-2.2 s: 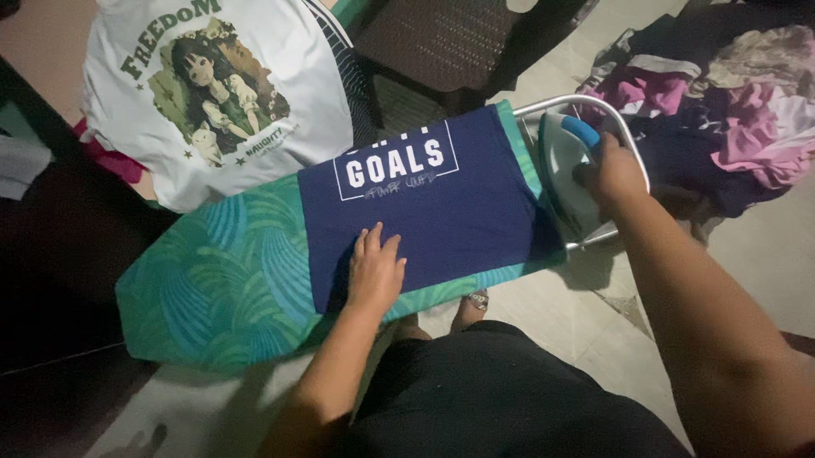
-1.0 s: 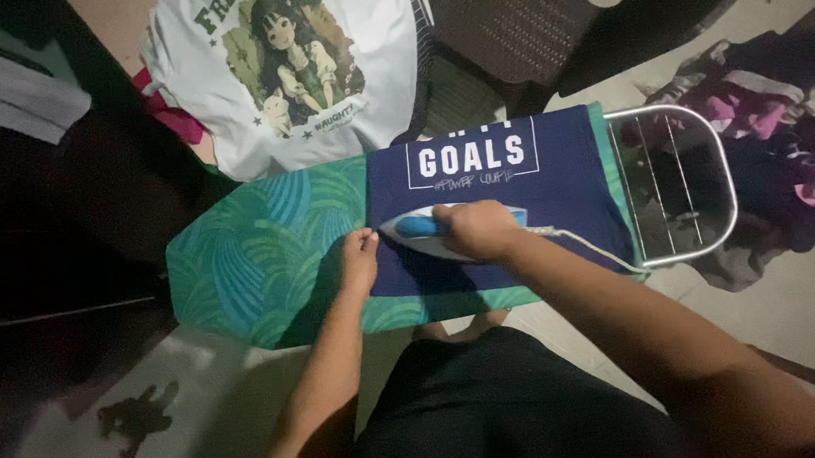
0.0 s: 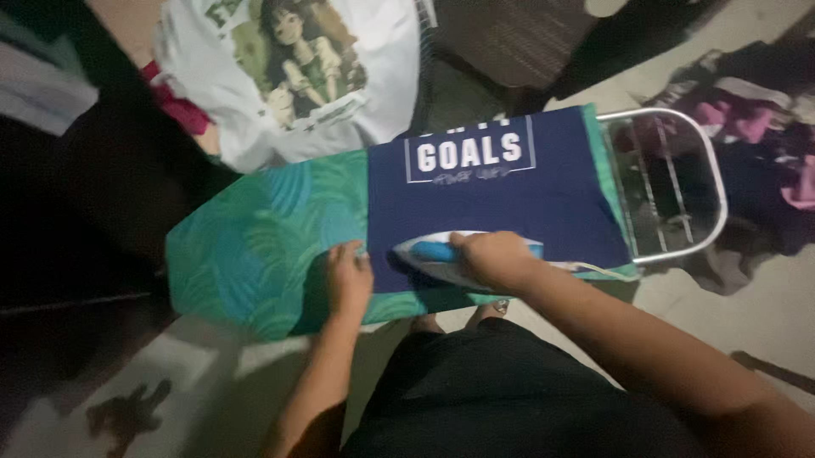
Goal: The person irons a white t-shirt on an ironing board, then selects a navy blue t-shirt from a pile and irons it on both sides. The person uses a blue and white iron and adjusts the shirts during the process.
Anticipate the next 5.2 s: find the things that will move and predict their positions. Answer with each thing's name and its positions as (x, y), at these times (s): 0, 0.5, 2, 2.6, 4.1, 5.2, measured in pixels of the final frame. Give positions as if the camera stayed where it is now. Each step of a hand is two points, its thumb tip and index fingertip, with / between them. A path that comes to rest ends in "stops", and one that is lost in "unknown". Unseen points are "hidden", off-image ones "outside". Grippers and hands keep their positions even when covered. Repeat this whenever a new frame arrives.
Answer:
blue and white iron: (463, 260) (623, 242) (665, 205) (667, 192) (683, 188) (683, 188)
navy blue t-shirt: (490, 204) (490, 204) (490, 204) (490, 204) outside (499, 276)
left hand: (363, 258)/(358, 245) (456, 265)/(442, 214) (449, 265)/(435, 223) (387, 260)/(364, 252) outside (312, 208)/(337, 199)
right hand: (465, 264)/(454, 244) (625, 236)/(644, 222) (675, 201)/(694, 184) (658, 195)/(678, 169) outside (662, 177)/(651, 164)

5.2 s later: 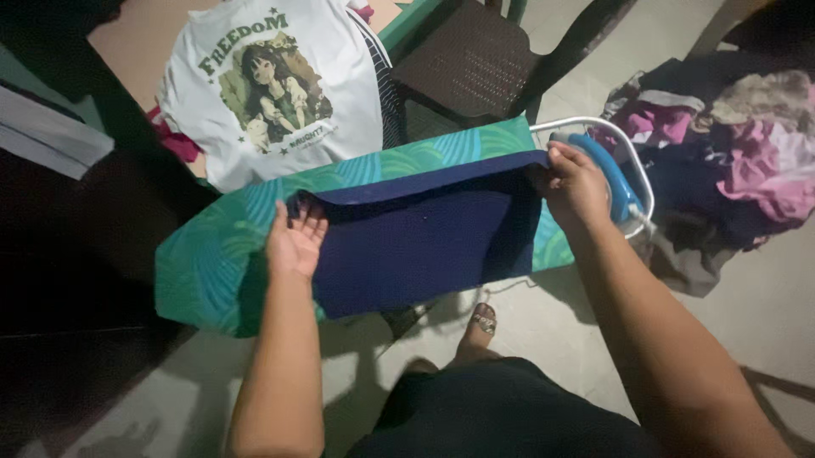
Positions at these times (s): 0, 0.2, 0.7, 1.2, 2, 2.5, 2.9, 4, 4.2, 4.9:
blue and white iron: (609, 178) (609, 178) (609, 178) (579, 163) (446, 220) (389, 211) (491, 246) (458, 222) (497, 199) (387, 190)
navy blue t-shirt: (427, 235) (414, 226) (426, 233) (421, 209) (413, 217) stops
left hand: (276, 202)/(300, 197) (273, 191)/(293, 191) (309, 194)/(326, 198) (345, 181)/(336, 168) (359, 246)/(344, 227) (337, 260)/(324, 244) (335, 250)/(315, 243) (327, 264)/(317, 258) (325, 236)/(309, 235) (312, 202)/(308, 207)
right hand: (556, 151)/(549, 144) (528, 128)/(521, 123) (509, 130)/(506, 130) (562, 147)/(580, 125) (437, 225)/(439, 207) (376, 210)/(379, 197) (488, 243)/(490, 222) (458, 210)/(451, 196) (487, 190)/(496, 176) (380, 184)/(375, 169)

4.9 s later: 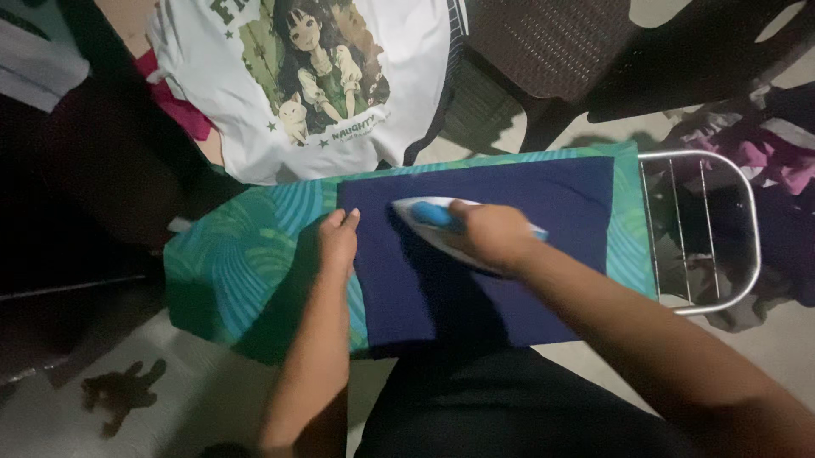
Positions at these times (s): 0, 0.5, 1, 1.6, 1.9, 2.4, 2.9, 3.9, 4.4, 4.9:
blue and white iron: (458, 232) (538, 230) (673, 234) (680, 233) (702, 241) (702, 241) (702, 241) (700, 244) (580, 251) (472, 238)
navy blue t-shirt: (481, 261) (481, 261) (481, 261) (481, 261) (484, 251) (495, 266) (497, 260) (501, 247) stops
left hand: (356, 213)/(347, 211) (352, 216)/(343, 212) (360, 205)/(347, 199) (412, 211)/(401, 187) (387, 227)/(357, 207) (360, 171)/(346, 162) (387, 178)/(376, 194) (400, 224)/(386, 228) (386, 225)/(378, 238) (383, 235)/(380, 233)
right hand: (456, 236)/(449, 207) (536, 230)/(551, 201) (686, 217)/(710, 210) (696, 213)/(733, 203) (601, 234)/(622, 229) (627, 172)/(647, 159) (600, 188)/(618, 172) (708, 229)/(737, 219) (587, 260)/(598, 222) (459, 245)/(467, 214)

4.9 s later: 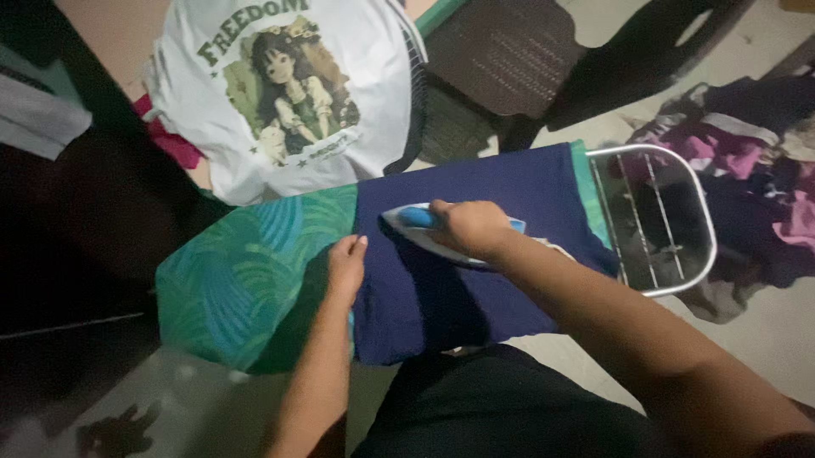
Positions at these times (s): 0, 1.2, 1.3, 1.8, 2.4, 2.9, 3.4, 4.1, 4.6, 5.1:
blue and white iron: (443, 233) (457, 274) (434, 273) (488, 283) (594, 295) (566, 212) (555, 263) (543, 286) (555, 203) (532, 269)
left hand: (363, 240)/(361, 240) (361, 273)/(353, 269) (360, 273)/(354, 270) (355, 271)/(351, 271) (472, 286)/(466, 220) (470, 297)/(464, 222) stops
right hand: (429, 236)/(435, 209) (452, 283)/(450, 252) (424, 284)/(421, 252) (488, 267)/(488, 262) (601, 292)/(619, 287) (574, 186)/(592, 193) (560, 250)/(576, 249) (547, 286)/(556, 267) (557, 181)/(578, 181) (538, 266)/(547, 254)

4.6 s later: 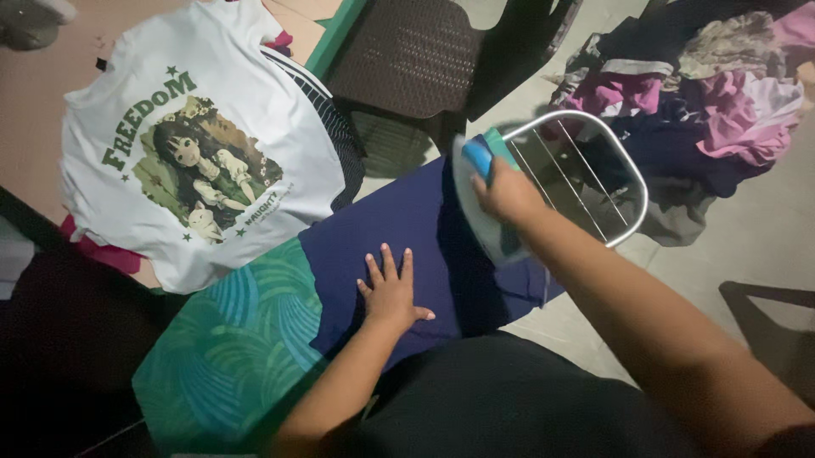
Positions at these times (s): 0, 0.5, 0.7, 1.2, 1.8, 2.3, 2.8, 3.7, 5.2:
blue and white iron: (484, 197) (482, 270) (464, 237) (575, 326) (581, 335) (557, 293) (563, 304) (574, 274) (386, 407)
navy blue t-shirt: (414, 254) (414, 254) (414, 254) (414, 254) (425, 261) (410, 266) (415, 258) (415, 258) (409, 282)
left hand: (432, 318)/(405, 249) (432, 317)/(405, 249) (431, 318)/(403, 248) (468, 267)/(460, 228) (535, 231)/(533, 220) (491, 216)/(498, 196) (464, 256)/(455, 216) (465, 283)/(443, 247) (318, 333)/(309, 335)
right hand: (473, 180)/(495, 172) (480, 271)/(489, 253) (455, 227)/(472, 214) (572, 328)/(583, 301) (578, 350)/(591, 321) (554, 295)/(565, 277) (559, 303)/(572, 280) (572, 266)/(585, 243) (387, 420)/(392, 375)

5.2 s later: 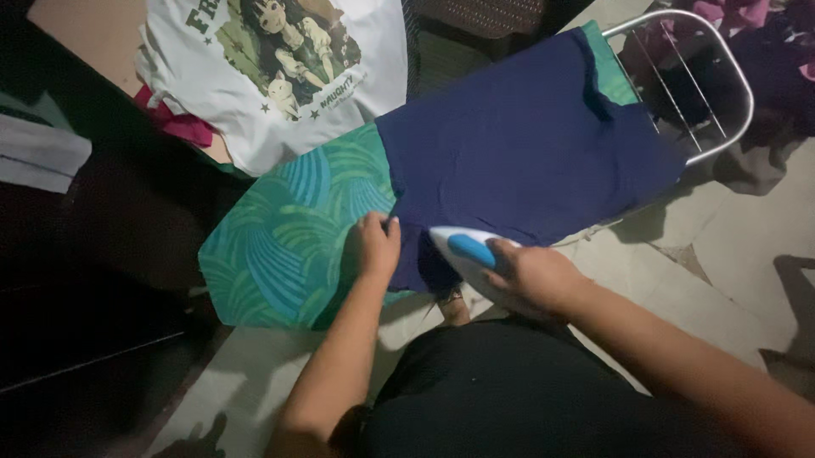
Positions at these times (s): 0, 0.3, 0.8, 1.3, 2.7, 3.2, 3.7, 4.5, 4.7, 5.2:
blue and white iron: (484, 267) (468, 274) (430, 257) (438, 278) (429, 248) (525, 237) (441, 207) (715, 102) (694, 85) (698, 61)
left hand: (395, 221)/(385, 223) (390, 222)/(380, 213) (393, 269)/(381, 248) (371, 265)/(368, 251) (375, 203)/(374, 200) (398, 223)/(388, 218) (394, 228)/(384, 224) (399, 177)/(390, 171) (400, 173)/(387, 178) (402, 167)/(396, 185)
right hand: (488, 275)/(490, 241) (467, 286)/(472, 253) (422, 251)/(436, 234) (437, 296)/(432, 271) (422, 251)/(429, 232) (525, 233)/(529, 203) (435, 212)/(434, 184) (706, 97)/(737, 73) (702, 82)/(712, 65) (634, 78)/(635, 57)

